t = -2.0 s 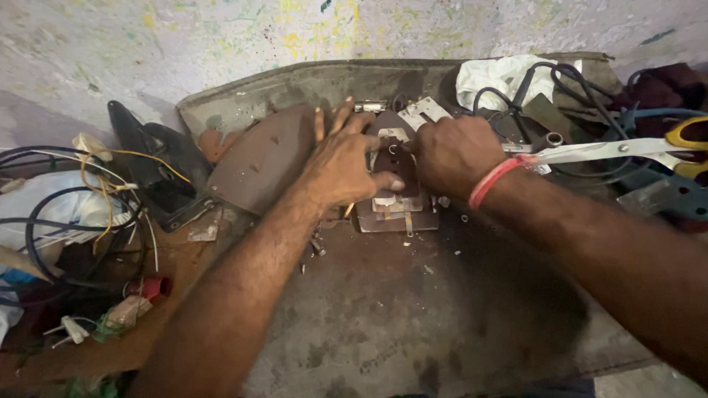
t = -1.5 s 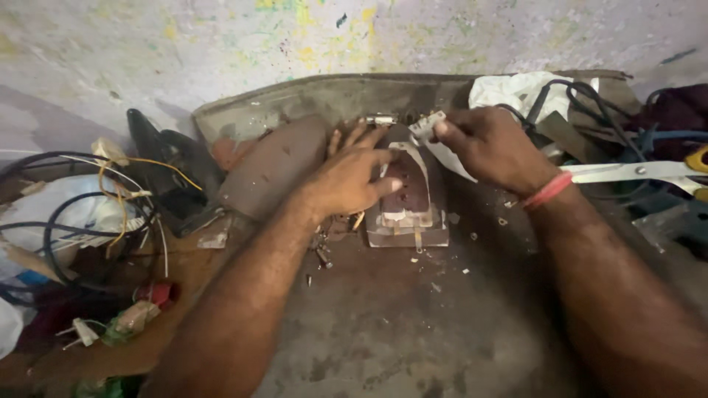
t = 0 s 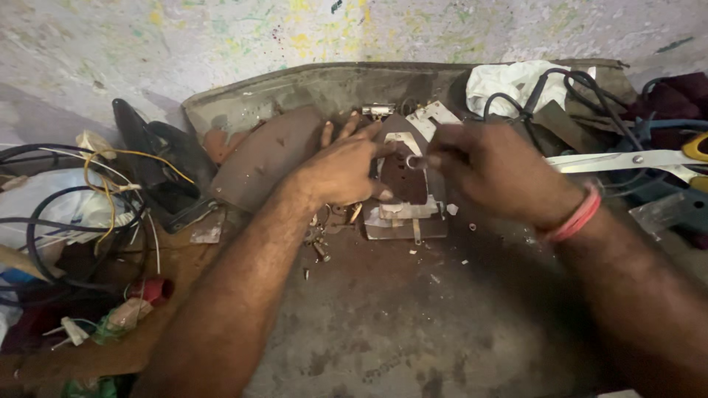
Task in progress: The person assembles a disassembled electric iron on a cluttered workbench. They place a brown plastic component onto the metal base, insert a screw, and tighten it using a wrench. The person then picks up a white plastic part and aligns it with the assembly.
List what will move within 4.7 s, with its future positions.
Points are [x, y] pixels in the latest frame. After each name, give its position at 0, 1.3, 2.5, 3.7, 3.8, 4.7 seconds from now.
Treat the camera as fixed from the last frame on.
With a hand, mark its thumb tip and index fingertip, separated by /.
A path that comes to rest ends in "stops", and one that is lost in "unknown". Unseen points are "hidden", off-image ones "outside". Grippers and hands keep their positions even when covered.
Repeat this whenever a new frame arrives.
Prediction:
silver ring wrench: [420, 163] [418, 186] [448, 88] [419, 188] [419, 187] [460, 86]
right hand: [434, 161]/[435, 160] [413, 178]/[421, 180] [403, 168]/[399, 175] [425, 185]/[436, 190] [426, 185]/[438, 199] [413, 173]/[411, 165]

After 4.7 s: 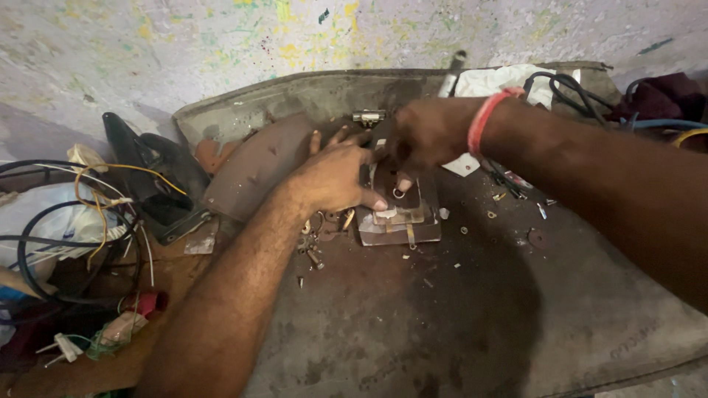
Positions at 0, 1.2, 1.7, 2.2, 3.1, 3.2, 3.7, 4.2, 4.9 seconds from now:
silver ring wrench: [444, 94] [431, 131] [510, 220] [503, 139] [465, 116] [463, 116] [475, 133] [509, 175] [470, 114]
right hand: [401, 180]/[399, 172] [427, 175]/[402, 154] [414, 208]/[433, 214] [425, 173]/[430, 170] [411, 178]/[405, 170] [424, 186]/[415, 159] [435, 184]/[423, 159] [413, 189]/[431, 188] [407, 184]/[407, 175]

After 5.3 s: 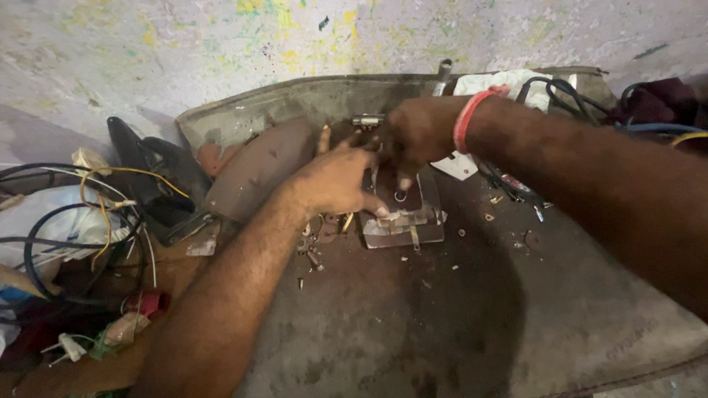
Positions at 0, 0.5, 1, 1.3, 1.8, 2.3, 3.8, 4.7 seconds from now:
silver ring wrench: [435, 99] [436, 136] [438, 135] [448, 134] [473, 139] [473, 141] [478, 133] [498, 163]
left hand: [387, 216]/[386, 158] [388, 216]/[386, 155] [388, 208]/[382, 153] [386, 213]/[382, 151] [383, 209]/[384, 153] [380, 210]/[380, 154] [388, 250]/[390, 233] [392, 234]/[393, 207]
right hand: [401, 186]/[395, 177] [425, 173]/[421, 152] [426, 173]/[424, 152] [425, 172]/[431, 156] [428, 187]/[432, 158] [424, 183]/[430, 160] [448, 137]/[456, 119] [427, 256]/[426, 226]

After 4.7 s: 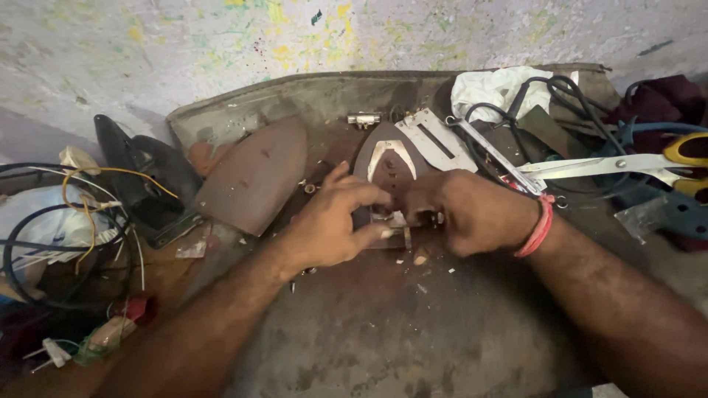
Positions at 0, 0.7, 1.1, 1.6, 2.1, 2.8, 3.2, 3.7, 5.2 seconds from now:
left hand: [386, 234]/[387, 206] [379, 244]/[397, 202] [383, 247]/[398, 203] [388, 253]/[399, 168] [394, 249]/[401, 167] [395, 229]/[394, 165] [399, 229]/[392, 160] [398, 228]/[390, 157] [383, 254]/[398, 196]
right hand: [421, 258]/[420, 227] [423, 241]/[407, 230] [430, 248]/[416, 220] [414, 262]/[402, 226] [410, 241]/[405, 228] [407, 223]/[400, 215] [409, 214]/[404, 211] [410, 212]/[402, 212] [426, 227]/[409, 209]

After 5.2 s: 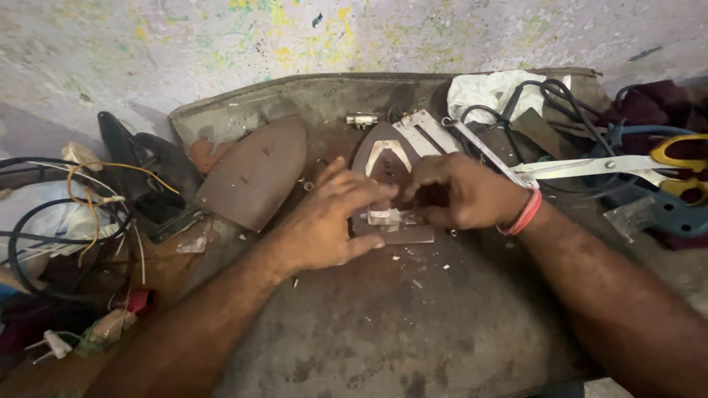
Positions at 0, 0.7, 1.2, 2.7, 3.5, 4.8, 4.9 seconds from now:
brown iron-shaped pressure plate: [256, 174] [256, 174] [256, 174] [267, 161] [250, 132] [290, 169] [290, 169]
left hand: [382, 248]/[397, 191] [385, 226]/[383, 221] [385, 217]/[385, 215] [290, 200]/[246, 127] [251, 158]/[191, 91] [259, 104]/[256, 105] [291, 139]/[286, 139]
right hand: [423, 221]/[407, 204] [412, 235]/[403, 222] [407, 226]/[400, 220] [424, 194]/[418, 180] [447, 156]/[441, 147] [461, 137]/[456, 133] [458, 137]/[454, 134]

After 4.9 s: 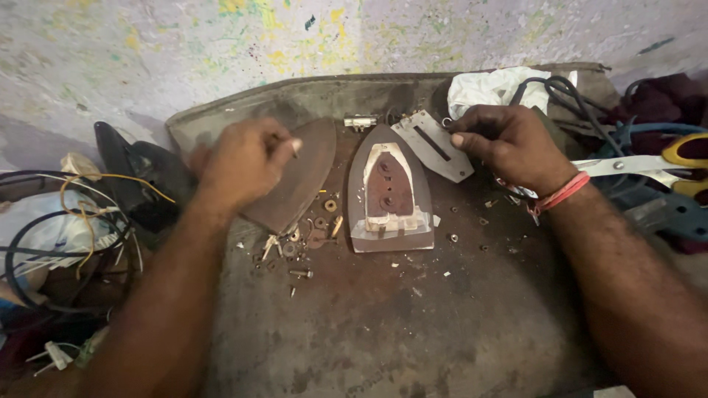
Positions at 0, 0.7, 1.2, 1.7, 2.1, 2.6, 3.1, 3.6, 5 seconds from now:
small thin metal strip: [294, 153] hidden hidden [405, 179] [409, 184] [397, 182] hidden hidden [408, 186]
left hand: [288, 147]/[283, 146] [229, 150]/[224, 139] [236, 140]/[237, 133] [400, 177]/[398, 172] [391, 181]/[391, 173] [391, 183]/[400, 156] [379, 172]/[385, 158] [388, 186]/[393, 180] [399, 170]/[395, 166]
right hand: [456, 141]/[452, 138] [453, 142]/[448, 135] [454, 145]/[451, 138] [419, 187]/[412, 162] [418, 178]/[411, 170] [410, 181]/[402, 174] [434, 149]/[429, 140] [434, 153]/[430, 145] [415, 199]/[409, 176]

